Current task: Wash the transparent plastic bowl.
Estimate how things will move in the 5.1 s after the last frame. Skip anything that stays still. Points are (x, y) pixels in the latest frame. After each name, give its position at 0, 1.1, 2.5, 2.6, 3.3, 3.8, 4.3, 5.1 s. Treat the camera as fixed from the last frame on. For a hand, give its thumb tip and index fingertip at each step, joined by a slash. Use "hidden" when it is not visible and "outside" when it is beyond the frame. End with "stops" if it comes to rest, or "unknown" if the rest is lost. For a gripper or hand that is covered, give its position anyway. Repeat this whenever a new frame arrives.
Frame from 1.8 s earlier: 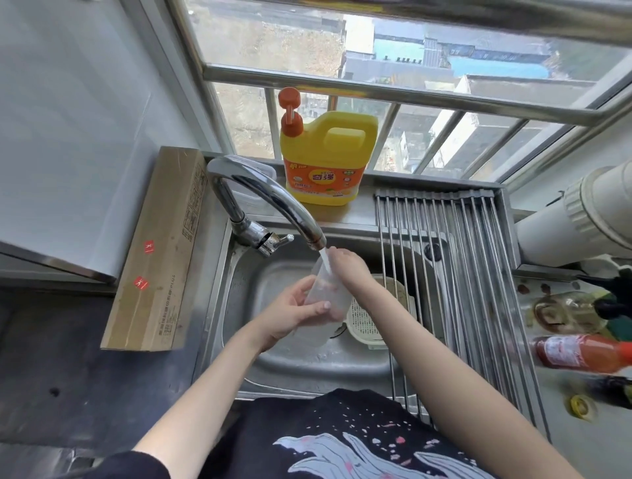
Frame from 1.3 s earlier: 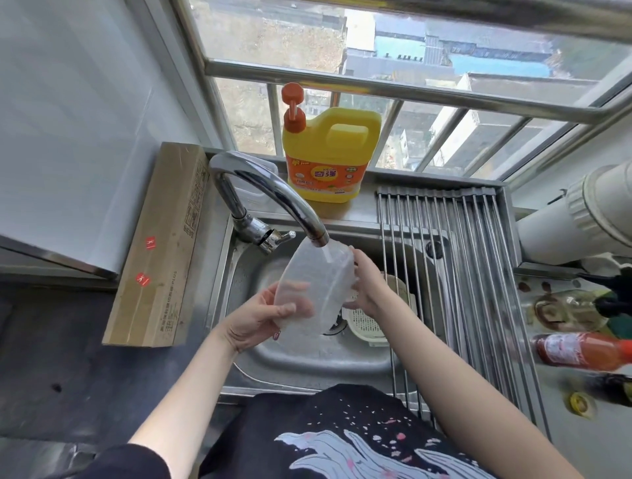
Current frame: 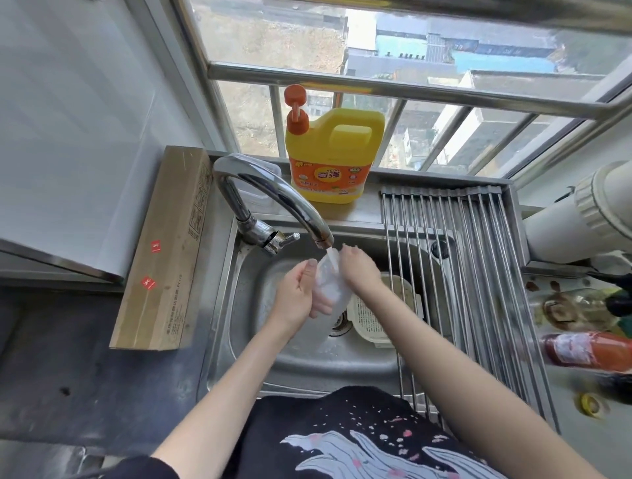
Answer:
transparent plastic bowl: (329, 289) (335, 285) (334, 260) (335, 260) (346, 252) (341, 250) (325, 279) (335, 266)
left hand: (313, 258)/(324, 276) (297, 235)/(304, 253) (326, 302)/(343, 295) (328, 303)/(359, 294) (342, 323)/(338, 277) (374, 335)/(380, 281) (337, 344)/(354, 308) (344, 282)/(354, 275)
right hand: (347, 252)/(342, 256) (366, 242)/(350, 255) (375, 264)/(372, 246) (377, 268)/(376, 242) (384, 265)/(400, 235) (379, 262)/(392, 231) (364, 284)/(363, 245) (367, 303)/(372, 274)

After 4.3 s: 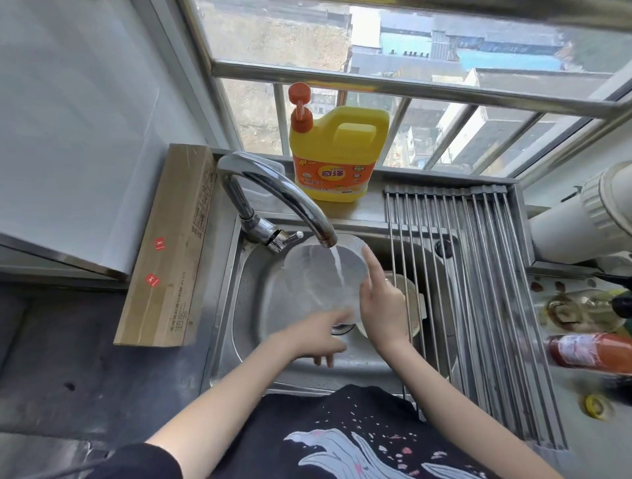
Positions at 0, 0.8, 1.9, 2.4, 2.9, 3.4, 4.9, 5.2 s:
transparent plastic bowl: (328, 278) (338, 265) (333, 296) (321, 286) (325, 282) (321, 284) (402, 319) (413, 339)
left hand: (339, 343)/(356, 307) (346, 281)/(357, 274) (298, 249)/(315, 256) (277, 276)/(310, 278) (302, 294)/(311, 293) (301, 300)/(312, 299) (309, 321)/(320, 287) (371, 367)/(377, 282)
right hand: (367, 283)/(366, 244) (370, 302)/(375, 273) (365, 246)/(346, 267) (365, 265)/(331, 274) (357, 245)/(352, 277) (344, 250)/(334, 260) (449, 293)/(439, 304) (453, 309)/(451, 320)

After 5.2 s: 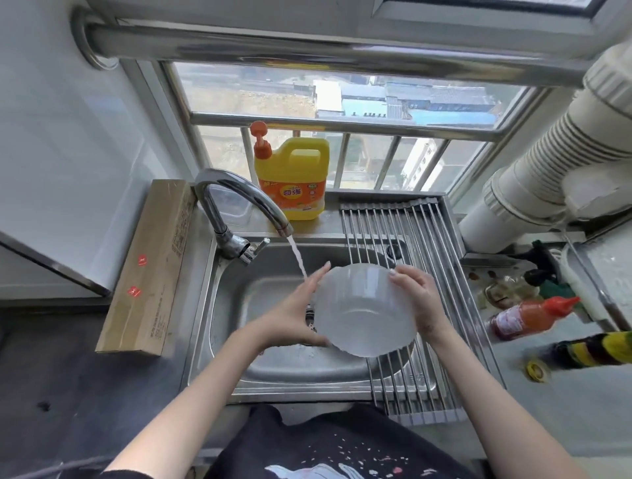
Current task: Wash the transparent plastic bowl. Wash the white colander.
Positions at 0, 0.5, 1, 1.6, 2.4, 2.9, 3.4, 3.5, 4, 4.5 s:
transparent plastic bowl: (364, 310) (392, 234) (389, 222) stops
white plastic colander: (355, 313) (355, 313) (355, 313) (356, 307) (334, 291) (303, 291) (300, 278) (302, 269) (298, 276) (305, 270)
left hand: (332, 339)/(332, 268) (381, 236)/(361, 230) (378, 218)/(351, 220) (294, 342)/(302, 325) (330, 331)/(327, 320) (267, 298)/(289, 292) (264, 268)/(272, 269) (266, 264)/(276, 262) (261, 270)/(270, 269) (272, 266)/(279, 263)
right hand: (388, 275)/(392, 289) (414, 220)/(415, 216) (408, 213)/(422, 205) (316, 314)/(332, 308) (313, 286)/(322, 286) (332, 272)/(321, 283) (329, 255)/(332, 241) (298, 266)/(305, 240) (297, 264)/(300, 233) (294, 254)/(311, 225)

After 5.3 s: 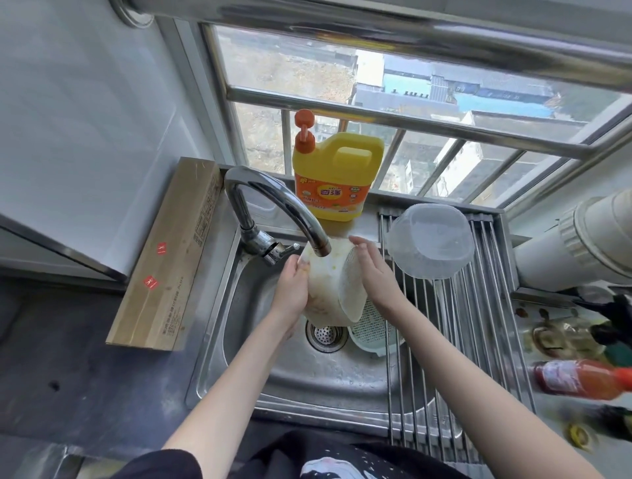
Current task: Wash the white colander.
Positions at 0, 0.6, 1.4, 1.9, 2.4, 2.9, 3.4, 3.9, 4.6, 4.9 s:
white plastic colander: (333, 281) (328, 283) (333, 291) (340, 277) (350, 270) (347, 263) (362, 268) (338, 293) (318, 300) (326, 292)
left hand: (304, 257)/(314, 266) (334, 300)/(339, 298) (302, 283)/(292, 300) (301, 271)/(296, 247) (308, 274)/(301, 247) (314, 274)/(306, 262) (333, 293)/(323, 278) (300, 300)/(315, 295) (299, 325)/(300, 350) (306, 327)/(310, 350)
right hand: (360, 245)/(350, 237) (362, 258)/(365, 272) (368, 268)/(356, 249) (360, 317)/(347, 281) (344, 313)/(345, 269) (310, 326)/(313, 278) (342, 320)/(352, 283) (367, 313)/(357, 284) (353, 325)/(335, 298) (320, 352)/(310, 317)

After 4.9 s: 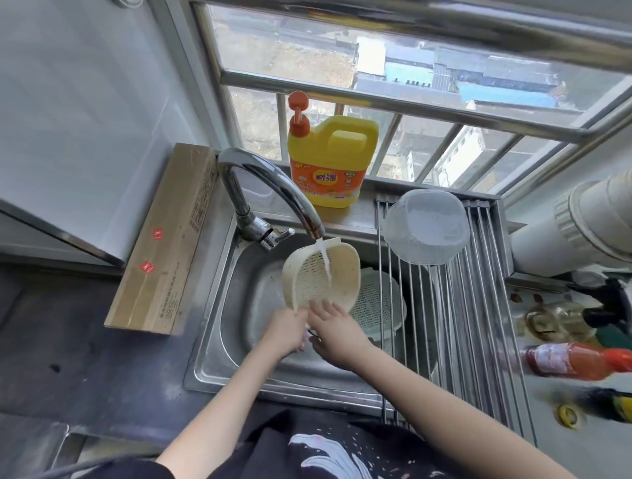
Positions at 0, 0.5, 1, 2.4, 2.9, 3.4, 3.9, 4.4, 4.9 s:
white plastic colander: (322, 278) (305, 278) (327, 268) (334, 260) (346, 266) (334, 241) (350, 282) (322, 289) (324, 272)
left hand: (301, 312)/(305, 333) (305, 311)/(305, 315) (319, 305)/(324, 309) (299, 275)/(300, 298) (315, 285)/(318, 296) (334, 276)/(340, 284) (329, 319)/(327, 320) (282, 283)/(279, 296) (290, 291)/(296, 298)
right hand: (316, 335)/(306, 303) (343, 314)/(339, 309) (325, 329)/(322, 288) (327, 320)/(320, 277) (351, 308)/(356, 270) (352, 309)/(340, 282) (334, 323)/(329, 306) (340, 292)/(334, 269) (340, 313)/(331, 302)

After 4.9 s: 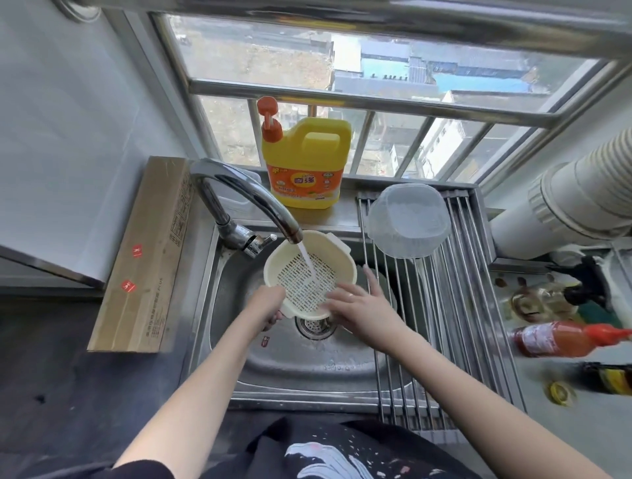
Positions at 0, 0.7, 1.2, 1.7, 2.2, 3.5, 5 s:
white plastic colander: (310, 275) (312, 280) (294, 279) (313, 261) (315, 284) (308, 269) (309, 277)
left hand: (278, 297)/(285, 303) (277, 292)/(279, 301) (262, 297)/(266, 304) (297, 276)/(282, 282) (324, 238)/(316, 248) (287, 242)/(290, 261) (316, 269)/(319, 267)
right hand: (329, 315)/(320, 304) (332, 300)/(322, 303) (304, 318)/(297, 304) (342, 234)/(318, 244) (326, 262)/(313, 266) (305, 250)/(333, 241) (331, 257)/(333, 240)

